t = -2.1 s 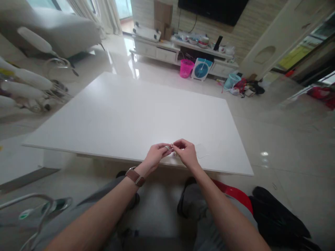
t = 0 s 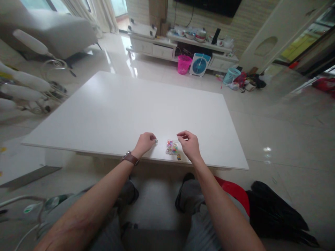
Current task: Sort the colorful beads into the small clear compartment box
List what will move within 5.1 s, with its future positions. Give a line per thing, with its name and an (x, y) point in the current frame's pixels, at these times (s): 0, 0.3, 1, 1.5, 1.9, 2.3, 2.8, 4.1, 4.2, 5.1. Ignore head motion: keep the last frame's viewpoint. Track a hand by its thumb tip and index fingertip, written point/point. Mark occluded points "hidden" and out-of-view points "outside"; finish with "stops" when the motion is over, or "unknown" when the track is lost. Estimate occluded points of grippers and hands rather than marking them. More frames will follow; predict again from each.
small pale bead: (156, 141) (161, 135) (152, 133) (151, 133) (155, 135) hidden hidden hidden hidden hidden
left hand: (155, 141)/(157, 140) (160, 135)/(161, 135) (151, 133)/(151, 132) (151, 138)/(153, 134) (153, 138)/(157, 136) (159, 143)/(161, 139) (159, 145)/(161, 143) (172, 136)/(170, 136) (172, 136)/(170, 136) (173, 141)/(173, 142)
right hand: (179, 137)/(177, 137) (183, 140)/(181, 140) (180, 140)/(178, 140) (177, 142)/(175, 144) (181, 144)/(178, 144) (176, 146)/(175, 147) (173, 147)/(173, 149) (171, 141)/(165, 138) stops

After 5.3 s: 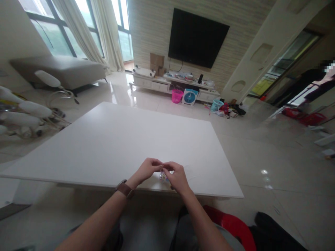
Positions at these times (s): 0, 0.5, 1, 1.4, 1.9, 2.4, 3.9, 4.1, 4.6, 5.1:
small pale greenish bead: (162, 166) (145, 162) (146, 163) (146, 163) (149, 164) (149, 162) hidden hidden hidden hidden
left hand: (165, 167)/(165, 168) (144, 162)/(145, 162) (145, 163)/(146, 162) (147, 165)/(150, 162) (149, 164)/(153, 163) (149, 164)/(152, 162) (150, 166)/(155, 165) (156, 170)/(159, 165) (161, 171)/(163, 169) (163, 168)/(164, 166)
right hand: (164, 169)/(161, 166) (172, 164)/(169, 162) (176, 163)/(173, 162) (172, 164)/(169, 164) (171, 166)/(168, 167) (171, 167)/(168, 168) (166, 175)/(166, 177) (163, 172)/(163, 174) (160, 168)/(161, 170) (160, 166)/(163, 168)

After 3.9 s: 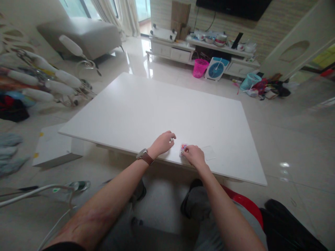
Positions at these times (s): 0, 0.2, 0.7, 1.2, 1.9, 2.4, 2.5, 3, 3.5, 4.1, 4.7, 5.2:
left hand: (172, 141)/(176, 141) (178, 146)/(180, 141) (183, 147)/(185, 145) (186, 145)/(186, 143) stops
right hand: (186, 152)/(185, 153) (184, 148)/(183, 151) (182, 144)/(183, 147) (183, 143)/(185, 145) (184, 143)/(186, 145) (183, 144)/(185, 145) stops

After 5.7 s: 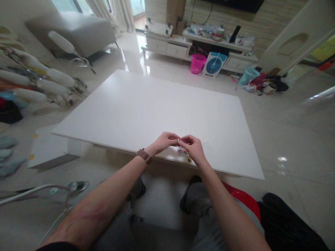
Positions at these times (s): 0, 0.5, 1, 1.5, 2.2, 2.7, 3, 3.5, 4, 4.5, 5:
small yellowish bead piece: (179, 141) (181, 140) (181, 140) (179, 141) (178, 138) (166, 139) (169, 142) (169, 143) (169, 143) hidden hidden
left hand: (183, 142)/(181, 141) (184, 142)/(179, 141) (182, 139)/(179, 140) (183, 142)/(179, 140) (179, 140)/(179, 139) (165, 140)/(167, 140) (168, 142)/(168, 141) (164, 139)/(166, 139) (168, 138)/(169, 140) (168, 139)/(170, 140) (170, 140)/(171, 141)
right hand: (178, 142)/(180, 141) (179, 142)/(182, 141) (182, 140)/(184, 141) (179, 140)/(180, 141) (180, 141)/(180, 140) (184, 140)/(183, 140) (187, 140)/(186, 140) (187, 141)/(185, 142) (182, 153)/(181, 151) stops

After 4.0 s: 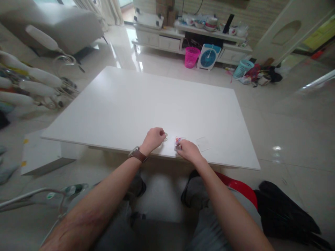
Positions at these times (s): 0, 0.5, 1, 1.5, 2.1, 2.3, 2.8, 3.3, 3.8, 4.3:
small pink-purple bead piece: hidden hidden hidden hidden hidden (179, 144) (178, 139) (176, 139) stops
left hand: (164, 135)/(165, 137) (164, 136)/(166, 137) (166, 137)/(167, 138) (167, 138)/(168, 139) (166, 138)/(168, 139) (167, 139)/(170, 140) (179, 142)/(179, 140) (178, 141)/(178, 139) (179, 138)/(176, 137) (178, 138)/(176, 137)
right hand: (179, 150)/(178, 148) (179, 149)/(177, 149) (180, 150)/(178, 150) (181, 150)/(179, 150) (180, 148)/(178, 148) (179, 146)/(178, 147) (175, 141)/(177, 142) (174, 139)/(177, 140) stops

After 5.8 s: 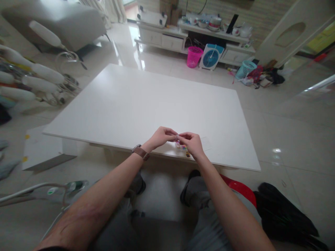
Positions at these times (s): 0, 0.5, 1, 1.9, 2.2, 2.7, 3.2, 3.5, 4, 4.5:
small pink-purple bead piece: (177, 136) (177, 137) (177, 136) (166, 140) (166, 141) (166, 142) stops
left hand: (180, 138)/(178, 137) (177, 138)/(178, 137) (177, 137)/(177, 137) (165, 140)/(168, 141) (165, 141)/(166, 142) (165, 142)/(166, 142) (165, 143)/(164, 142) (165, 142)/(163, 142) (163, 142)/(163, 143) (160, 139)/(162, 139)

